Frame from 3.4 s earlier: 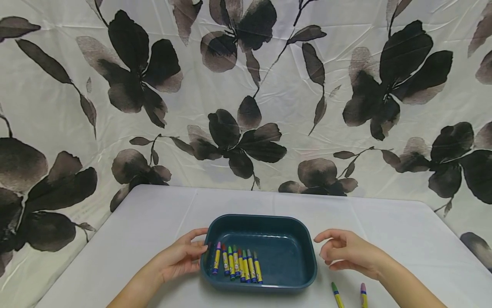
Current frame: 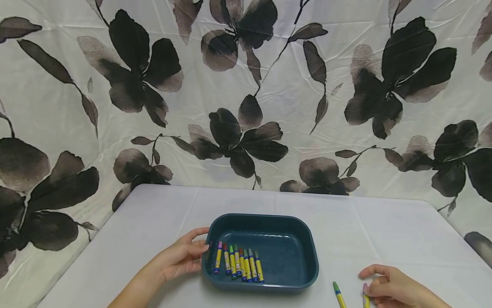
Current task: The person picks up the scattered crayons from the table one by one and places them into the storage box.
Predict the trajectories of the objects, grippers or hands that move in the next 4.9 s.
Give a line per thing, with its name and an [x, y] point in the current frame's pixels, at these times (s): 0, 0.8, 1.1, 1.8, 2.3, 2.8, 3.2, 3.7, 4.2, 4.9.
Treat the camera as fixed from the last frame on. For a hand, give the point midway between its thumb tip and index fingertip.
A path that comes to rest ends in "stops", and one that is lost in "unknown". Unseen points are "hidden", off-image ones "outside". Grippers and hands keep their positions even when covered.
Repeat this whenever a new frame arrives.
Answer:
light purple crayon with yellow wrapper: [367, 299] [363, 293] [362, 295] [362, 295] [361, 288] [359, 280] [356, 276] [349, 272] [341, 266] [330, 260]

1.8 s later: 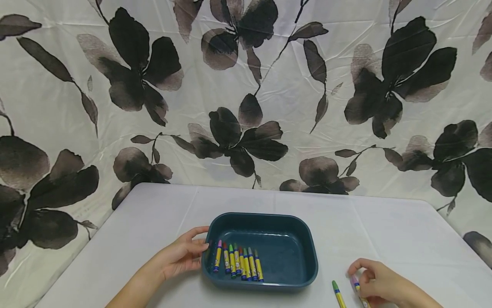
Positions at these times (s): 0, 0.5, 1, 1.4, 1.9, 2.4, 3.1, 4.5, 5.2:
light purple crayon with yellow wrapper: [361, 293] [360, 287] [358, 279] [356, 275] [348, 271] [340, 265] [330, 259] [299, 248] [281, 249]
right hand: [345, 282] [343, 272] [341, 265] [338, 261] [331, 256] [325, 250] [315, 245] [286, 235] [269, 237]

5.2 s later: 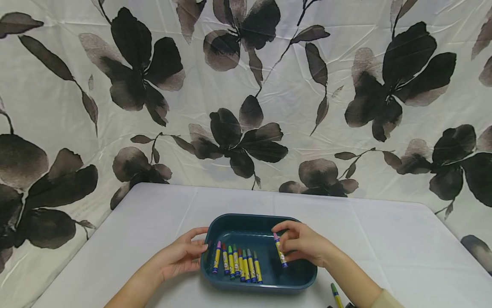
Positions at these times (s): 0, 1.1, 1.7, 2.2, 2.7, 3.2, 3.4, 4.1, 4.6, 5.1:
light purple crayon with yellow wrapper: [281, 251] [265, 267] stops
right hand: [268, 239] [258, 248] [267, 237] [279, 232] [290, 231] [302, 235] [307, 236] [319, 253] [327, 264] [331, 280]

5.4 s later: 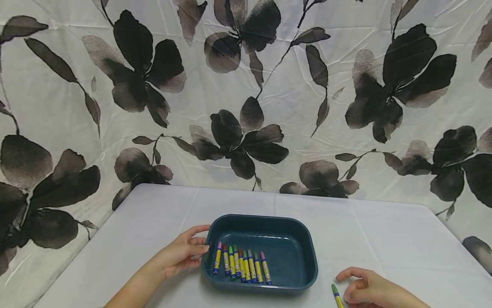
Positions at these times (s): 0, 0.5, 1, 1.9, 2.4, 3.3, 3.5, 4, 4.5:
green crayon with yellow wrapper: [338, 299] [338, 299] [335, 297] [331, 293] [334, 287] [332, 270] [331, 269] [327, 264] [320, 259]
right hand: [331, 285] [327, 289] [320, 292] [319, 288] [318, 274] [317, 257] [316, 255] [312, 251] [306, 246]

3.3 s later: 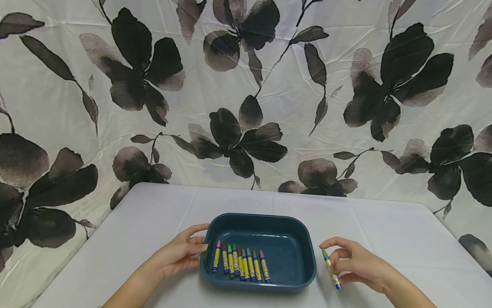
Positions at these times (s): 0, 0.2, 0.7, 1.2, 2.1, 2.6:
green crayon with yellow wrapper: [331, 269] [330, 267] [326, 263] [319, 258] [303, 254] [291, 253]
right hand: [316, 256] [315, 254] [311, 250] [305, 244] [290, 241] [280, 240]

